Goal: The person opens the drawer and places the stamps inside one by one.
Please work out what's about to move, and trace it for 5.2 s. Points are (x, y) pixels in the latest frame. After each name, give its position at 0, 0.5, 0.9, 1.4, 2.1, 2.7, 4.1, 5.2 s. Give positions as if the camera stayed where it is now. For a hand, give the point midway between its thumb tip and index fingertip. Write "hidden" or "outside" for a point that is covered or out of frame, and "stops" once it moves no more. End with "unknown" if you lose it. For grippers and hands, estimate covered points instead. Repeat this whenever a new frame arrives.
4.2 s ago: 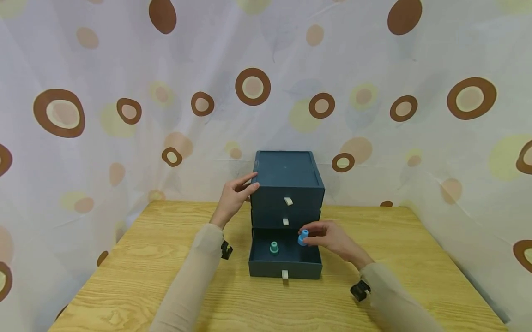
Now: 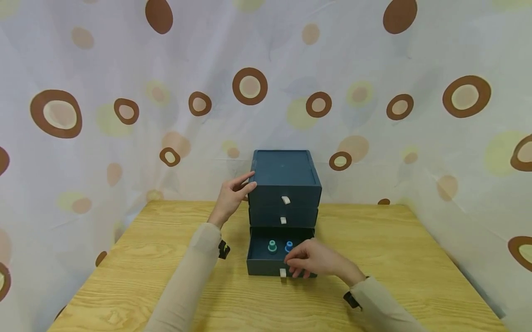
dark blue drawer with white pull tab: (282, 260) (282, 260) (283, 257) (283, 250) (281, 238) stops
right hand: (291, 261) (287, 272) (287, 268) (285, 259) (285, 246) (285, 244) (285, 242) (284, 235)

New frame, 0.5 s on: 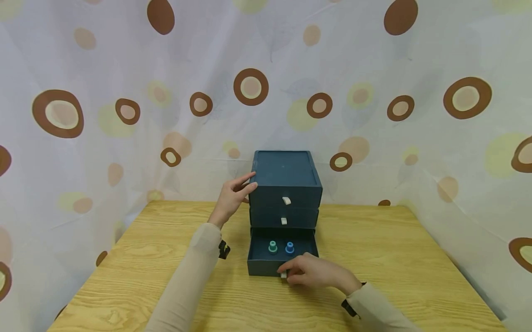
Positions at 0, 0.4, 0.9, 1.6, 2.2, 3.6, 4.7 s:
dark blue drawer with white pull tab: (283, 260) (283, 257) (283, 250) (282, 238) stops
right hand: (288, 272) (288, 269) (286, 260) (285, 246) (286, 244) (285, 242) (285, 236)

